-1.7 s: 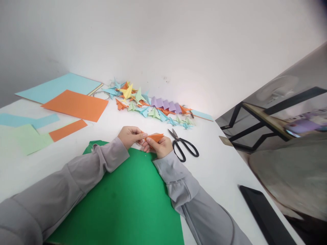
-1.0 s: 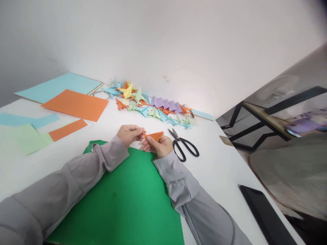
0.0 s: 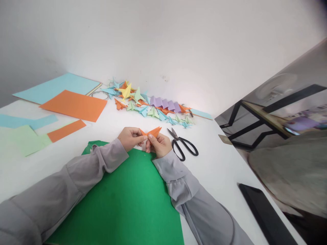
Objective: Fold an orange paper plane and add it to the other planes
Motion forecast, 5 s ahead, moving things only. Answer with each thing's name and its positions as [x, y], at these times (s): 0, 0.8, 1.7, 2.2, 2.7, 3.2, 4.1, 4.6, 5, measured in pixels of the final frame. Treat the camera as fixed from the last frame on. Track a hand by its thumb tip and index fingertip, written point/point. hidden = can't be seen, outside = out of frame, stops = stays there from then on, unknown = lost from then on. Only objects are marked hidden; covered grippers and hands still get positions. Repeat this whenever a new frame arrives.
orange origami paper plane: [152, 133] [154, 134] [151, 132] [150, 129] [147, 131] [146, 129] [149, 131] [151, 131] [153, 133]
left hand: [150, 139]/[144, 141] [149, 134]/[144, 136] [146, 126]/[141, 133] [148, 131]/[143, 135] [148, 135]/[143, 137] [149, 132]/[144, 134] [151, 138]/[147, 136] [152, 137]/[146, 134] [152, 141]/[146, 135]

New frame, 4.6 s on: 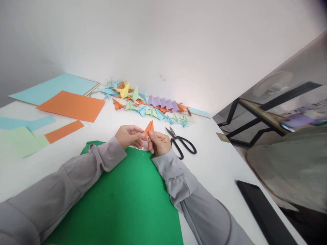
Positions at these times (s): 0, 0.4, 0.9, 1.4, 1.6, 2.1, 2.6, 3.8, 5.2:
orange origami paper plane: [149, 130] [151, 133] [152, 133] [154, 132] [154, 132] [155, 133] [155, 132] [155, 133] [144, 136]
left hand: [150, 136]/[144, 133] [150, 140]/[144, 135] [151, 141]/[147, 131] [151, 138]/[149, 132] [150, 137]/[146, 130] [152, 140]/[148, 146] [152, 139]/[148, 146] [152, 136]/[144, 142] [149, 136]/[144, 139]
right hand: [149, 130]/[148, 142] [146, 132]/[147, 143] [148, 132]/[149, 146] [151, 132]/[153, 145] [149, 131]/[151, 147] [147, 132]/[151, 147] [149, 132]/[153, 149] [148, 132]/[151, 147] [152, 129]/[155, 147]

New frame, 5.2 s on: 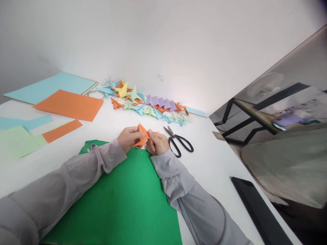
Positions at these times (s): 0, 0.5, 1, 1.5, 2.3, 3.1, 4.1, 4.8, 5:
orange origami paper plane: [143, 135] [140, 137] [142, 135] [141, 133] [144, 137] [142, 132] [145, 132] [146, 127] [145, 127]
left hand: [148, 135]/[143, 138] [150, 140]/[146, 143] [153, 141]/[146, 145] [149, 129]/[146, 139] [150, 136]/[143, 130] [144, 129]/[139, 126] [145, 133]/[141, 127] [136, 117]/[140, 125] [146, 131]/[142, 128]
right hand: [151, 128]/[153, 146] [147, 131]/[147, 146] [153, 127]/[148, 148] [149, 130]/[147, 141] [147, 130]/[148, 138] [138, 137]/[142, 146] [142, 134]/[144, 145] [146, 132]/[147, 137] [145, 132]/[146, 136]

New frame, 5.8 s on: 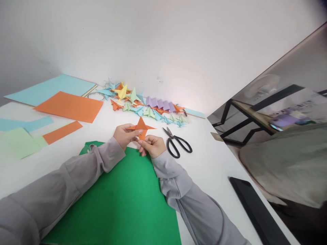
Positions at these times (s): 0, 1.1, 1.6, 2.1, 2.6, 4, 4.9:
orange origami paper plane: [142, 128] [136, 127] [139, 121] [141, 119] [144, 119] stops
black scissors: [174, 139] [172, 138] [155, 146] [154, 151] stops
left hand: [145, 131]/[140, 129] [140, 130]/[135, 127] [142, 122]/[139, 121] [144, 122]/[142, 123] [148, 122]/[145, 122] stops
right hand: [138, 140]/[142, 146] [173, 143]/[178, 136] [155, 140]/[148, 140] [151, 149]/[148, 147] [151, 150]/[147, 148] [150, 149]/[145, 151] [149, 149]/[149, 162]

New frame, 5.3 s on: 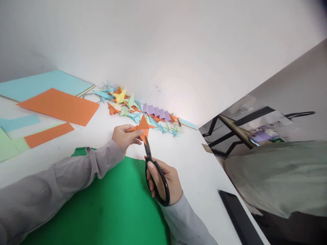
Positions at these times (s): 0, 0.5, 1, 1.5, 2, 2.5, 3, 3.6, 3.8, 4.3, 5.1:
right hand: [147, 161]/[147, 176] [146, 162]/[142, 165] [144, 163]/[141, 161] [145, 163]/[141, 161] [146, 163]/[141, 160] [146, 162]/[144, 173] [145, 163]/[148, 179] [146, 163]/[141, 166] [146, 163]/[141, 164] [147, 163]/[142, 159] [147, 162]/[142, 160]

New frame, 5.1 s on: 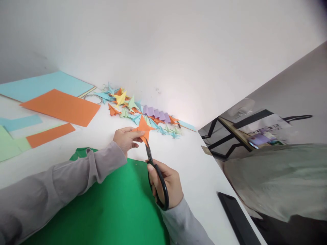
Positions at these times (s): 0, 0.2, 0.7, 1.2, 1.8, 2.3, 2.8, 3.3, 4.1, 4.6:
orange origami paper plane: [144, 129] [140, 126] [140, 130] [142, 138] [138, 141] [146, 151] [148, 151] [151, 151] [147, 152] [147, 153]
black scissors: [153, 167] [151, 167] [163, 153] [164, 152] [169, 154] stops
left hand: [148, 132]/[142, 133] [144, 128]/[139, 130] [141, 134]/[139, 133] [141, 142]/[143, 139] [136, 146]/[140, 149] [144, 151]/[139, 147] [145, 151]/[143, 141] [145, 156]/[147, 155] [146, 153]/[138, 151] [145, 153]/[136, 151]
right hand: [147, 163]/[143, 161] [143, 166]/[141, 162] [164, 158]/[165, 147] [159, 153]/[159, 145] [146, 143]/[146, 143] [148, 147]/[147, 147] [146, 145]/[146, 149] [147, 148]/[145, 150] [146, 156]/[143, 148] [144, 157]/[142, 149]

